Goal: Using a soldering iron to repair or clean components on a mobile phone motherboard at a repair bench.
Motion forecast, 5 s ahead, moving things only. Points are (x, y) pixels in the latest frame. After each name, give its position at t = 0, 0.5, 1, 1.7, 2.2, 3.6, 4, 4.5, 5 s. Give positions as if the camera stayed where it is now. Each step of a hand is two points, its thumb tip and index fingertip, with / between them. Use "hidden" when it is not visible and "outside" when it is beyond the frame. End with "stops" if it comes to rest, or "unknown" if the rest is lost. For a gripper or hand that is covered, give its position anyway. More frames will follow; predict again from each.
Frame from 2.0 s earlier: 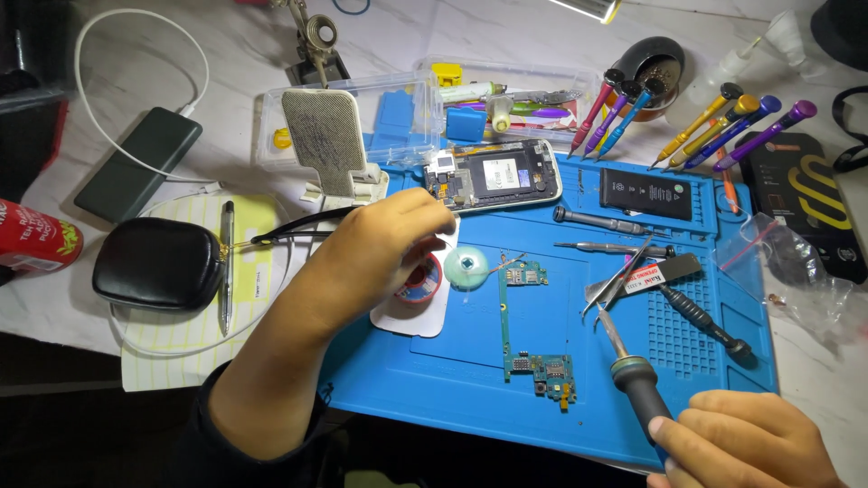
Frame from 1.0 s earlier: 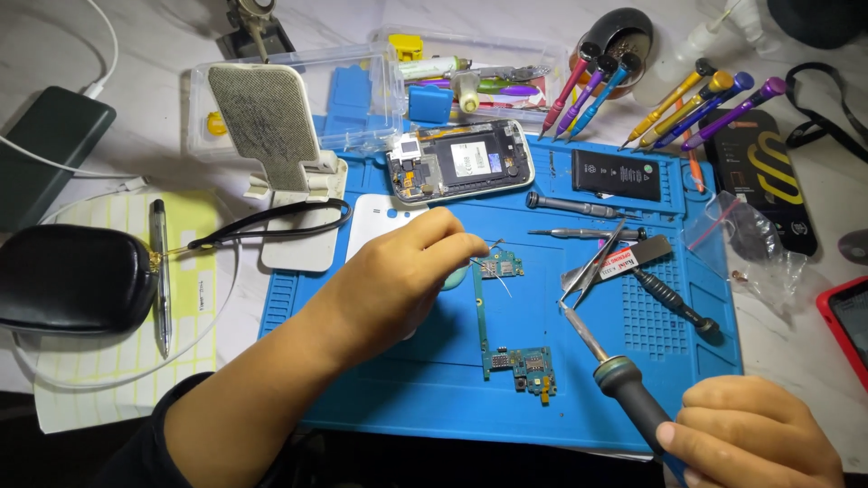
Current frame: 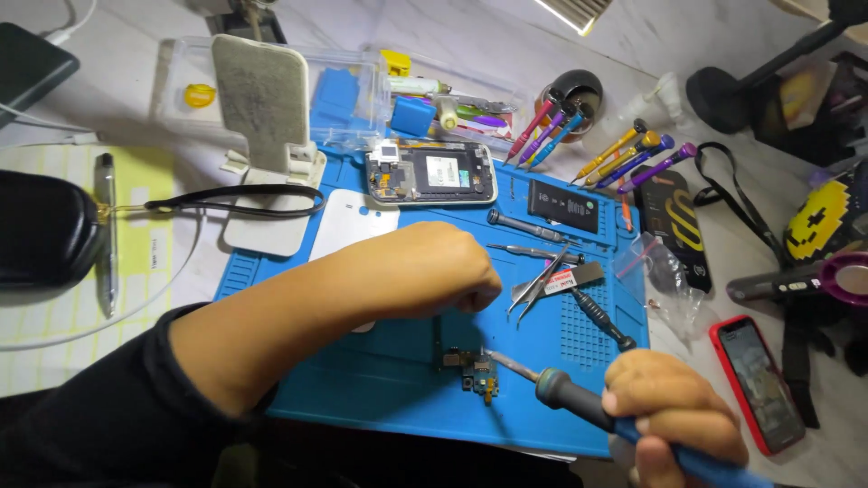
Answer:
blue and gray soldering iron: (583, 403) (568, 370) (546, 371) (546, 372) (541, 368) stops
right hand: (655, 437)/(641, 429) (631, 379)/(623, 375) (603, 379)/(599, 384) (597, 374)/(596, 384) (591, 373)/(592, 379) (591, 371)/(591, 377) (588, 375)/(589, 380) stops

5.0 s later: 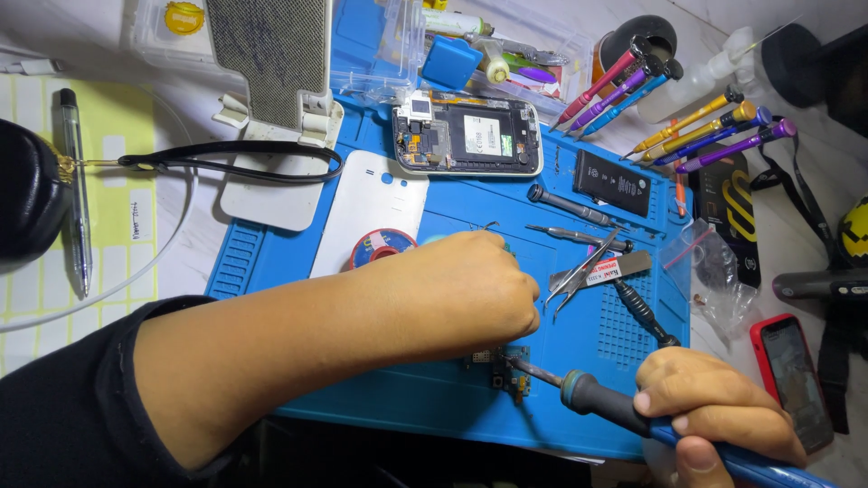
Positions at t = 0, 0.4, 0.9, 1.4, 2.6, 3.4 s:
blue and gray soldering iron: (612, 404) (609, 404) (611, 404) (605, 403) (617, 407) (584, 389)
left hand: (484, 309)/(486, 325) (488, 312)/(493, 328) (482, 310)/(488, 329) (483, 314)/(488, 330) (507, 304)/(484, 319) (512, 300)/(491, 315)
right hand: (695, 430)/(681, 429) (687, 431)/(674, 429) (693, 428)/(681, 429) (685, 430)/(673, 429) (657, 430)/(634, 412) (606, 390)/(603, 382)

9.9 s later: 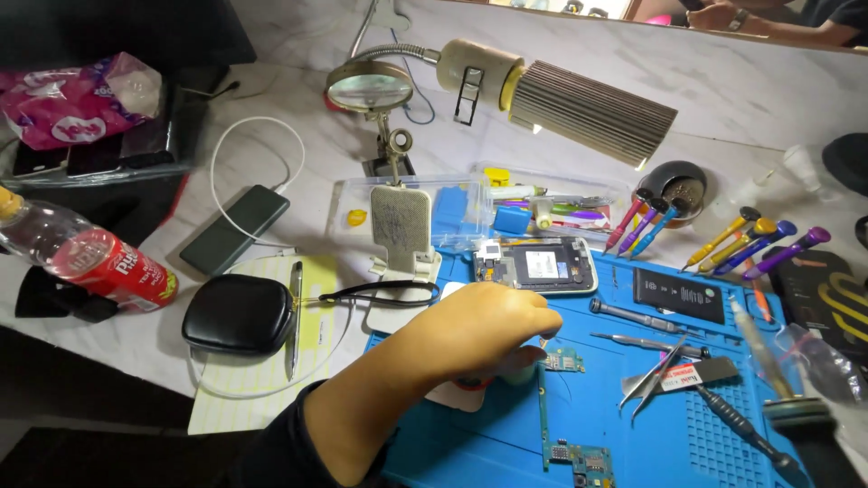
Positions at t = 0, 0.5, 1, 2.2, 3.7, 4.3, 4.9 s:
blue and gray soldering iron: (825, 418) (780, 422) (724, 435) (673, 399) stops
left hand: (533, 353)/(539, 337) (527, 343)/(526, 330) (551, 355)/(536, 355) (568, 401)/(568, 403) (571, 406)/(560, 402) (568, 413)/(555, 402) (568, 415)/(558, 406)

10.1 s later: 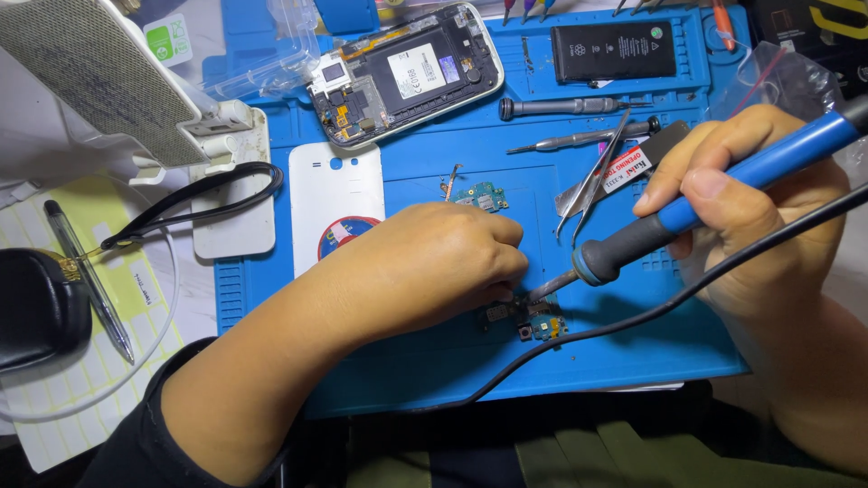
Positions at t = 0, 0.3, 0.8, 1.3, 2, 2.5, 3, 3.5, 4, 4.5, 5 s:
blue and gray soldering iron: (632, 243) (632, 245) (640, 244) (637, 249) (641, 254) (654, 253) (658, 259) (765, 273) (802, 292) (831, 244) (795, 266)
short thin piece of solder wire: hidden hidden hidden hidden hidden hidden hidden (517, 278) (522, 250) hidden hidden
left hand: (502, 291)/(483, 288) (500, 290)/(478, 288) (500, 291)/(482, 289) (493, 285)/(479, 285) (492, 287)/(485, 288) (497, 291)/(492, 291) (500, 288)/(496, 289) (502, 261)/(488, 256) (502, 246)/(488, 248) (493, 197)/(479, 204) (490, 181)/(475, 185)
right hand: (694, 178)/(695, 187) (697, 177)/(697, 191) (709, 178)/(707, 189) (704, 186)/(701, 196) (706, 192)/(703, 208) (710, 191)/(712, 206) (715, 197)/(716, 212) outside outside outside outside

